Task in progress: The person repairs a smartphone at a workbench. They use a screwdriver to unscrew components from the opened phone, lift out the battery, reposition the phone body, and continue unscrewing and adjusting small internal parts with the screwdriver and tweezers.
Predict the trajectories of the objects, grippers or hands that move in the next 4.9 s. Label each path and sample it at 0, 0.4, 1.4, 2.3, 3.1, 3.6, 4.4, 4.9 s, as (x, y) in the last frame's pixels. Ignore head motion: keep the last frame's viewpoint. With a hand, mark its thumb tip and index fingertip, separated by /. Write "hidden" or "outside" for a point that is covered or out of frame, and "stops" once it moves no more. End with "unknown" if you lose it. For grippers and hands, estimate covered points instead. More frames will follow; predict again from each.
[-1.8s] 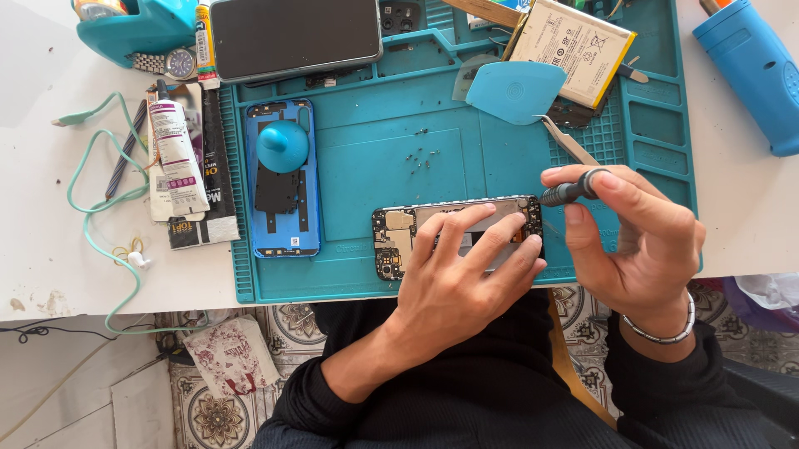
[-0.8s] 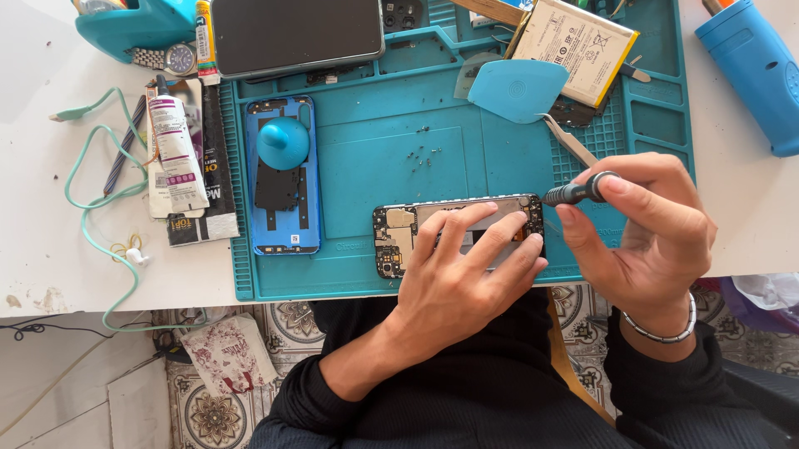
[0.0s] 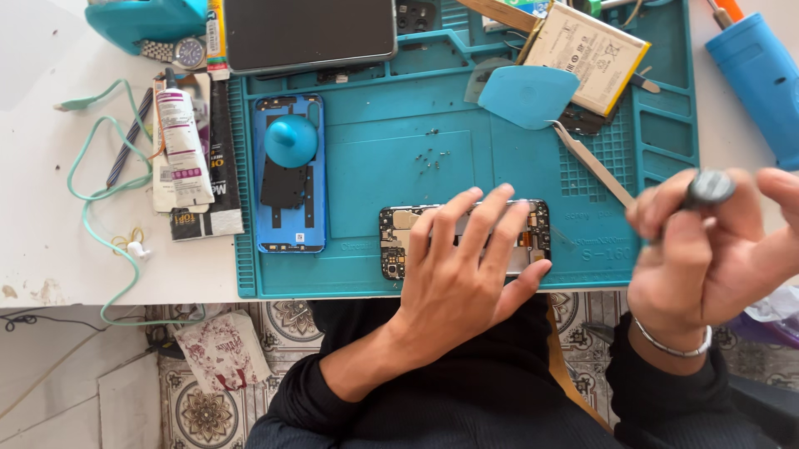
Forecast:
dark grey precision screwdriver: (699, 200) (585, 242) (654, 226) (651, 220) (650, 229) (655, 232) (658, 228) (670, 217)
opened smartphone body: (464, 241) (464, 231) (468, 237) (482, 235) (486, 238) stops
left hand: (542, 263)/(520, 209) (547, 251)/(523, 184) (552, 260)/(536, 197) (565, 257)/(554, 195) (568, 257)/(559, 198) stops
right hand: (662, 207)/(734, 183) (559, 240)/(558, 201) (636, 228)/(664, 214) (638, 214)/(664, 204) (637, 223)/(664, 203) (641, 229)/(666, 206) (639, 226)/(666, 207) (625, 223)/(693, 197)

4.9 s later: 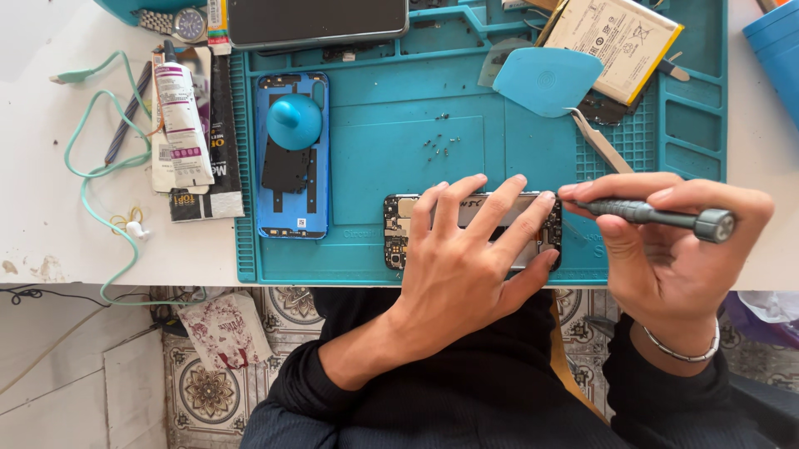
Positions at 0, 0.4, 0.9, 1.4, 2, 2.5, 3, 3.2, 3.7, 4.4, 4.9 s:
dark grey precision screwdriver: (647, 213) (634, 216) (629, 214) (625, 215) (625, 218) (625, 218) (625, 218) (625, 218) (618, 226) (768, 221) (754, 216)
opened smartphone body: (472, 231) (473, 232) (473, 233) (473, 233) (473, 234) (473, 234) (474, 235) (474, 235) (476, 241) (518, 241) (525, 238)
right hand: (603, 217)/(670, 195) (594, 221)/(657, 199) (585, 220)/(646, 194) (581, 219)/(641, 193) (582, 222)/(641, 197) (583, 222)/(645, 196) (582, 221)/(643, 195) (583, 222)/(643, 197) (575, 224)/(631, 204) (717, 209)/(792, 205) (701, 211)/(776, 198)

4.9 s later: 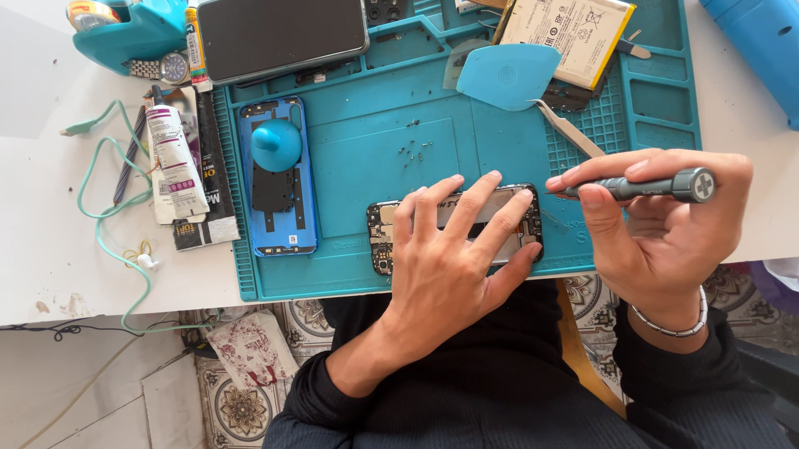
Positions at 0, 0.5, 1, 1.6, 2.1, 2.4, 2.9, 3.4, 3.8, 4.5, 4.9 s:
dark grey precision screwdriver: (630, 190) (631, 193) (622, 194) (624, 193) (615, 194) (606, 192) (582, 193) (576, 194) (578, 197) (570, 196) (633, 186)
opened smartphone body: (454, 231) (455, 231) (450, 232) (451, 229) (447, 231) (447, 229) (439, 229) stops
left hand: (532, 247)/(525, 195) (532, 246)/(527, 200) (530, 249)/(521, 204) (534, 244)/(510, 195) (528, 251)/(515, 193) (519, 259)/(514, 192) (502, 254)/(505, 193) (502, 252)/(505, 192) (502, 252)/(505, 192) (498, 252)/(501, 196) (508, 248)/(505, 197)
right hand: (585, 190)/(648, 171) (586, 194)/(649, 168) (576, 194)/(638, 174) (579, 194)/(639, 168) (572, 192)/(630, 172) (565, 192)/(619, 168) (545, 189)/(595, 170) (540, 192)/(590, 169) (541, 194)/(590, 172) (531, 196)/(578, 173) (588, 174)/(637, 169)

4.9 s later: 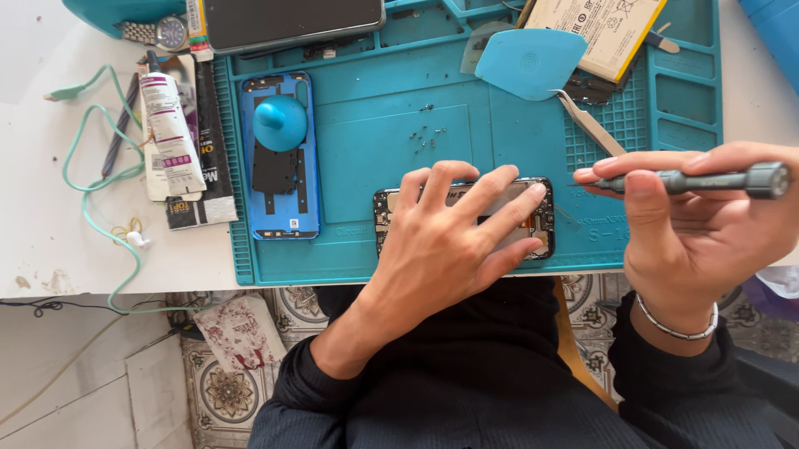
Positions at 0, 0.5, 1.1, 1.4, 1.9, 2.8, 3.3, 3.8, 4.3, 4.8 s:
dark grey precision screwdriver: (684, 182) (691, 181) (709, 185) (701, 188) (477, 269) (443, 180) (425, 132) (444, 108) (431, 144) (395, 147)
opened smartphone body: (463, 222) (474, 218) (463, 224) (455, 228) (361, 217) (366, 211) (356, 145) (372, 117) (371, 128) (341, 146)
left hand: (536, 242)/(537, 189) (534, 234)/(550, 187) (550, 257)/(531, 187) (543, 265)/(502, 164) (360, 200)/(348, 144) (279, 288)/(205, 174) (268, 196)/(232, 111) (286, 153)/(248, 66) (306, 162)/(294, 95) (275, 167)/(300, 153)
right hand: (636, 168)/(688, 164) (645, 167)/(710, 161) (659, 183)/(697, 175) (645, 167)/(669, 167) (422, 291)/(458, 194) (461, 258)/(425, 141) (423, 206)/(405, 83) (433, 183)/(420, 57) (413, 192)/(422, 82) (370, 204)/(384, 92)

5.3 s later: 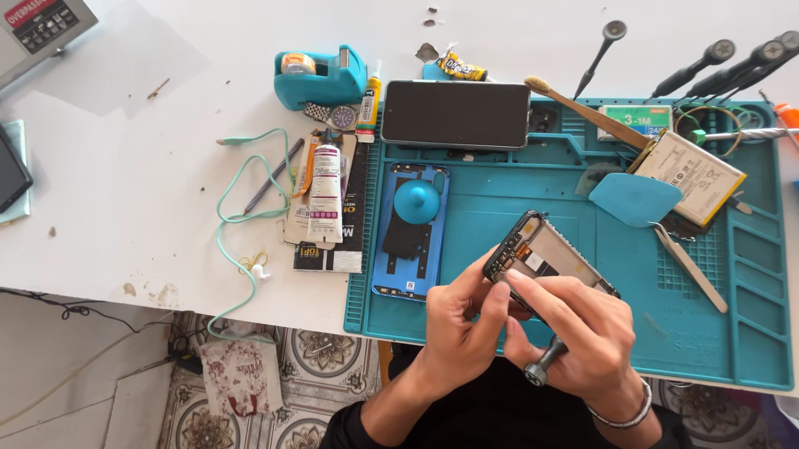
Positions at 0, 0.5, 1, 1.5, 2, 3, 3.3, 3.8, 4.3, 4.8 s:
dark grey precision screwdriver: (549, 358) (543, 346) (548, 348) (550, 354) (550, 355) (626, 390) (633, 398) (635, 391) (639, 396) (632, 405)
opened smartphone body: (549, 267) (548, 263) (548, 265) (548, 268) (548, 270) (566, 325) (571, 331) stops
left hand: (504, 286)/(510, 244) (502, 283)/(511, 246) (503, 284)/(511, 253) (507, 288)/(511, 250) (499, 298)/(511, 255) (549, 347)/(553, 339) (541, 351)/(562, 357) (558, 364)/(580, 368) (558, 368)/(566, 353) (551, 368)/(558, 351)
right hand: (510, 313)/(519, 272) (505, 303)/(512, 266) (508, 305)/(516, 271) (514, 308)/(513, 281) (513, 311)/(517, 287) (563, 372)/(570, 352) (572, 375)/(576, 354) (581, 381)/(583, 354) (578, 376)/(588, 354) (567, 393)/(577, 365)

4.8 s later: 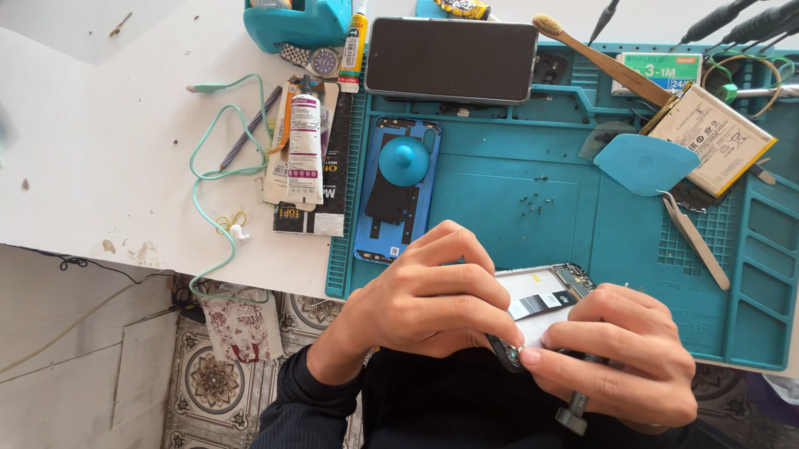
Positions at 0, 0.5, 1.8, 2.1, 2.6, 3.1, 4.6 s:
dark grey precision screwdriver: (583, 390) (581, 388) (585, 333) (587, 299) (580, 295) (643, 287) outside
opened smartphone body: (534, 309) (531, 310) (525, 312) (523, 267) stops
white phone battery with yellow edges: (710, 140) (710, 140) (710, 140) (710, 140) (710, 140) (710, 140) (794, 164)
left hand: (506, 347)/(512, 331) (503, 348)/(506, 335) (467, 336)/(481, 340) (441, 286)/(461, 276) (482, 312)/(482, 255) (438, 232)/(387, 172) (486, 314)/(472, 258)
right hand: (520, 372)/(531, 347) (517, 369)/(529, 348) (541, 348)/(545, 250) (527, 316)/(571, 238) (524, 318)/(573, 234) (584, 287)/(634, 234) (791, 199)/outside

